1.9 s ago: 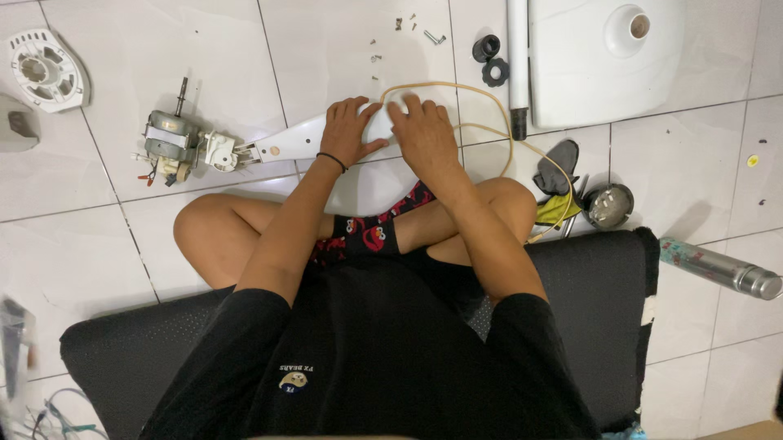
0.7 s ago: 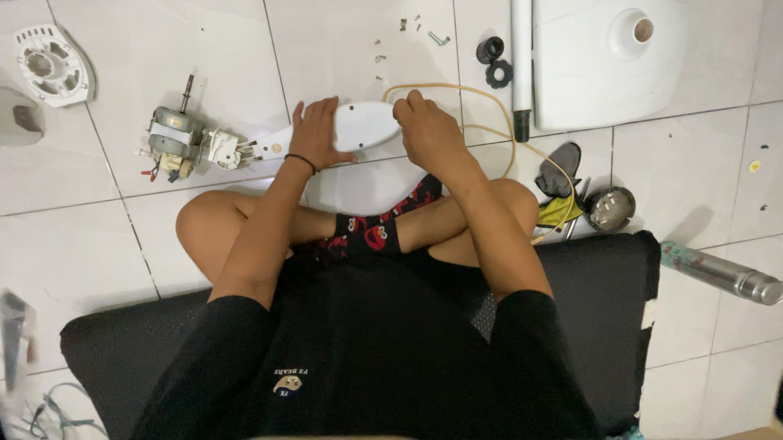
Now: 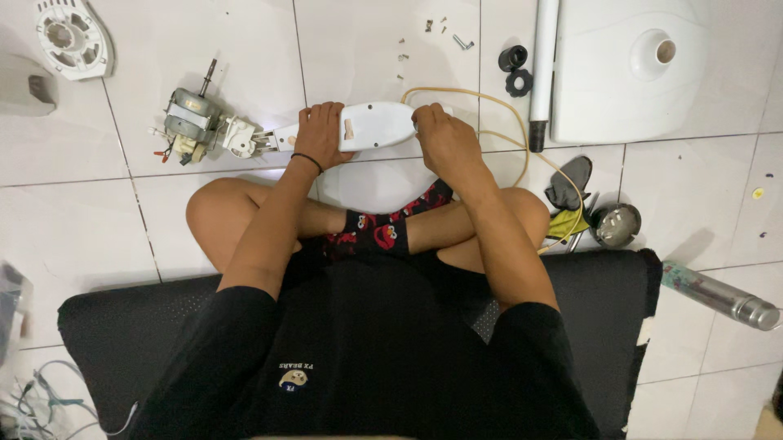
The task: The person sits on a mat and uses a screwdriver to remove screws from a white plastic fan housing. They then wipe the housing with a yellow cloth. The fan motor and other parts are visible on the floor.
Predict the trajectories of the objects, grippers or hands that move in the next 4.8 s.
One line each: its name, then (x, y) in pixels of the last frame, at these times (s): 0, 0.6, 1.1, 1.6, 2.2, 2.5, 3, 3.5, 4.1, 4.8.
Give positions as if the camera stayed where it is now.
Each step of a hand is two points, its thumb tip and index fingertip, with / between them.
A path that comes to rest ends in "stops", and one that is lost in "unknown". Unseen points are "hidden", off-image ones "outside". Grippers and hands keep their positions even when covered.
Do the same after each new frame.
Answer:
white plastic fan housing: (358, 128) (357, 127) (358, 127) (357, 126) (356, 126) (353, 124) (342, 126) stops
teal-handled screwdriver: hidden hidden hidden hidden hidden (493, 88) (513, 97) (512, 96) (425, 149) (375, 195)
small metal screw: hidden hidden hidden hidden hidden hidden (399, 73) (402, 62) (369, 113) (328, 178)
left hand: (353, 150)/(339, 105) (353, 150)/(339, 106) (356, 149)/(340, 105) (355, 148)/(339, 106) (353, 148)/(338, 104) (353, 154)/(337, 102) (386, 77)/(386, 72) (393, 78)/(388, 77) (314, 142)/(319, 143) (315, 175)/(322, 171)
right hand: (420, 133)/(420, 122) (417, 132)/(426, 120) (427, 128)/(424, 118) (424, 129)/(427, 116) (421, 131)/(424, 117) (499, 93)/(526, 86) (539, 108)/(536, 112) (537, 105)/(538, 108) (448, 154)/(460, 148) (392, 204)/(408, 193)

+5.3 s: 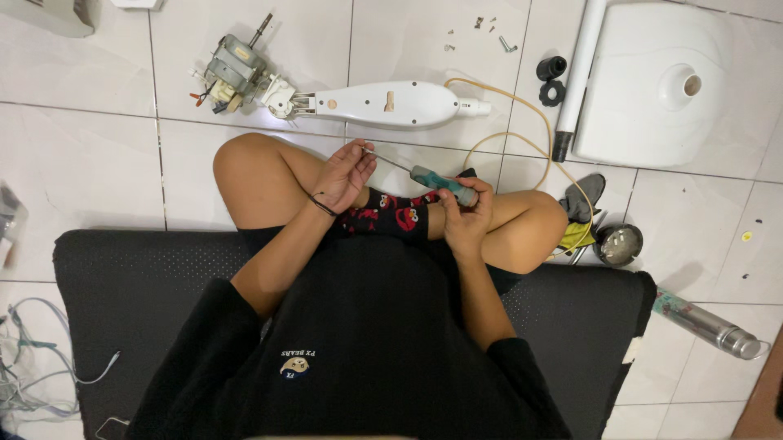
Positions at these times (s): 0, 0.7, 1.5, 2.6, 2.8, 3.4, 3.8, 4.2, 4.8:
white plastic fan housing: (391, 104) (391, 104) (391, 104) (391, 82) (394, 74) (395, 64) (397, 65) stops
teal-handled screwdriver: (426, 177) (428, 176) (461, 169) (477, 153) (481, 136) (468, 122) (459, 118) (457, 114) (455, 107)
small metal screw: (367, 150) (366, 150) (406, 128) (457, 108) (473, 95) (472, 92) (466, 88) (465, 86) hidden
left hand: (355, 150)/(363, 145) (355, 151)/(361, 143) (391, 138)/(375, 95) (407, 122)/(391, 58) (416, 118)/(400, 52) (408, 113)/(398, 48) (404, 109)/(399, 49) (403, 106)/(401, 47) (396, 101)/(400, 46)
right hand: (443, 191)/(462, 181) (446, 188)/(465, 178) (474, 189)/(494, 180) (477, 176)/(499, 168) (475, 157)/(497, 147) (457, 141)/(480, 129) (448, 142)/(465, 126) (445, 137)/(461, 122) (443, 130)/(457, 114)

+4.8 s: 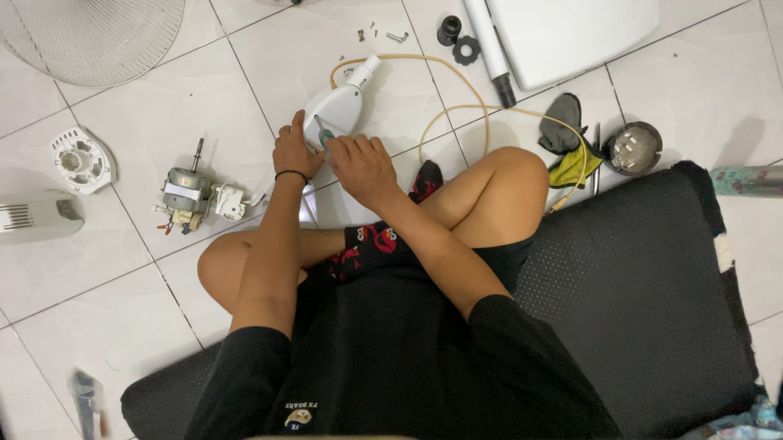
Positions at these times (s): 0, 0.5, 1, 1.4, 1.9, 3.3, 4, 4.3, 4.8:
white plastic fan housing: (329, 120) (330, 118) (329, 117) (329, 118) (326, 114) (317, 120) (334, 137) (334, 131) (334, 129)
teal-handled screwdriver: (327, 136) (325, 136) (324, 135) (326, 135) (324, 132) (322, 137) (336, 161) (336, 149) (333, 143)
left hand: (323, 153)/(300, 111) (332, 152)/(301, 112) (330, 153)/(300, 111) (334, 152)/(301, 111) (331, 150)/(299, 109) (335, 148)/(294, 104) (346, 167)/(317, 118) (343, 165)/(313, 115) (343, 162)/(313, 111)
right hand: (332, 158)/(329, 140) (337, 158)/(328, 144) (337, 162)/(327, 145) (340, 161)/(329, 144) (334, 161)/(330, 135) (326, 147)/(333, 134) (343, 180)/(346, 158) (341, 166)/(347, 151) (341, 166)/(342, 144)

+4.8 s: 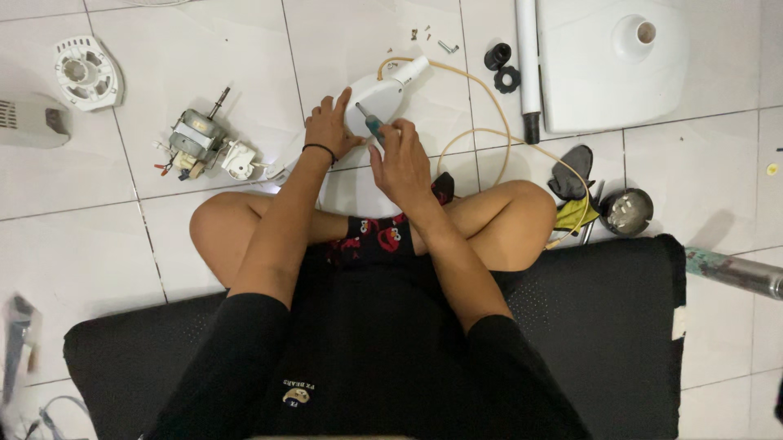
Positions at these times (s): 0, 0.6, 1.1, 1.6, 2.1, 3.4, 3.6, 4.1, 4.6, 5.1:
teal-handled screwdriver: (373, 125) (377, 120) (378, 119) (369, 118) (368, 117) (371, 115) (371, 116) (369, 120) (390, 138) (391, 151)
right hand: (374, 149)/(382, 127) (380, 139)/(387, 128) (376, 138)/(385, 127) (374, 145)/(371, 136) (361, 136)/(371, 119) (373, 140)/(374, 123) (368, 134)/(379, 120) (367, 139)/(387, 134) (394, 161)/(406, 148) (393, 171)/(408, 154)

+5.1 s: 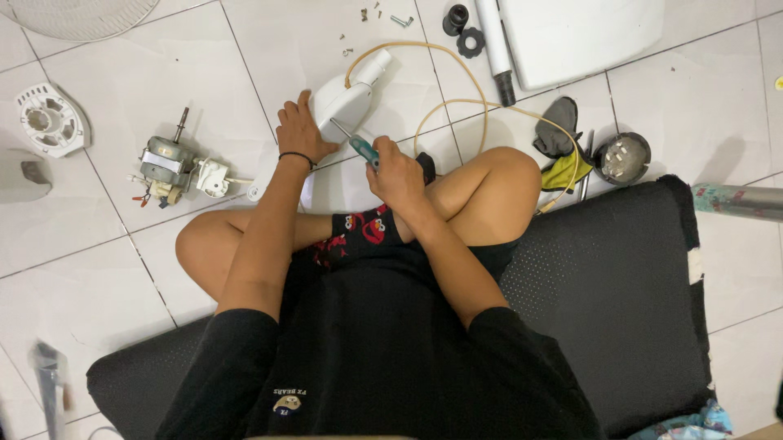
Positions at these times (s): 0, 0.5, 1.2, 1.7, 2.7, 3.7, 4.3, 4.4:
left hand: (337, 149)/(305, 93) (340, 133)/(306, 91) stops
right hand: (366, 165)/(378, 145) (364, 158)/(375, 146) (359, 154)/(374, 144) (359, 153)/(376, 146) (357, 153)/(375, 147) (353, 155)/(369, 147) (368, 154)/(356, 130) (361, 153)/(357, 132)

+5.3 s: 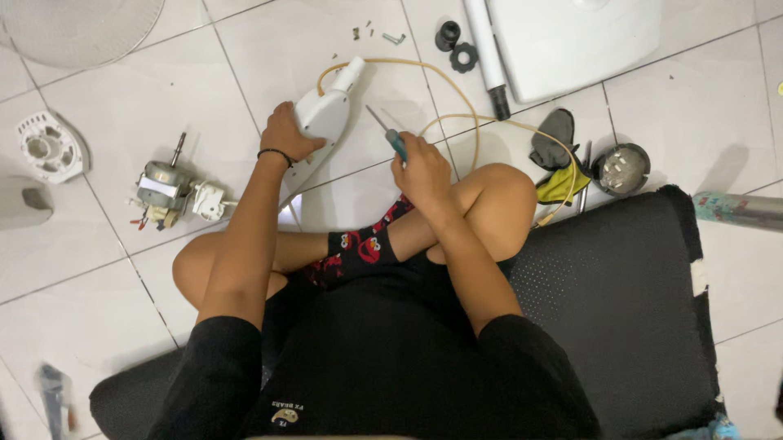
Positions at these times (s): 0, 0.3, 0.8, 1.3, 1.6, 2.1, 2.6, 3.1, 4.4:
white plastic fan housing: (316, 133) (328, 124) (333, 124) (332, 126) (329, 127) (326, 129) (295, 144) (290, 152) (309, 170)
teal-handled screwdriver: (394, 138) (381, 132) (376, 126) (378, 123) (378, 124) (376, 125) (416, 61) (396, 43) (379, 240)
small metal screw: hidden hidden hidden hidden hidden (370, 27) (370, 27) (370, 27) (333, 212)
left hand: (325, 144)/(288, 104) (353, 131)/(314, 96) (357, 129)/(319, 93) (359, 130)/(321, 92) (359, 133)/(323, 90) (359, 135)/(324, 97) (356, 137)/(326, 95) (354, 139)/(324, 97) (328, 219)/(329, 208)
right hand: (398, 154)/(401, 135) (388, 150)/(389, 128) (386, 144)/(381, 124) (386, 141)/(374, 120) (387, 139)/(377, 117) (376, 143)/(378, 122) (416, 73)/(424, 54) (399, 58)/(405, 42) (381, 251)/(379, 234)

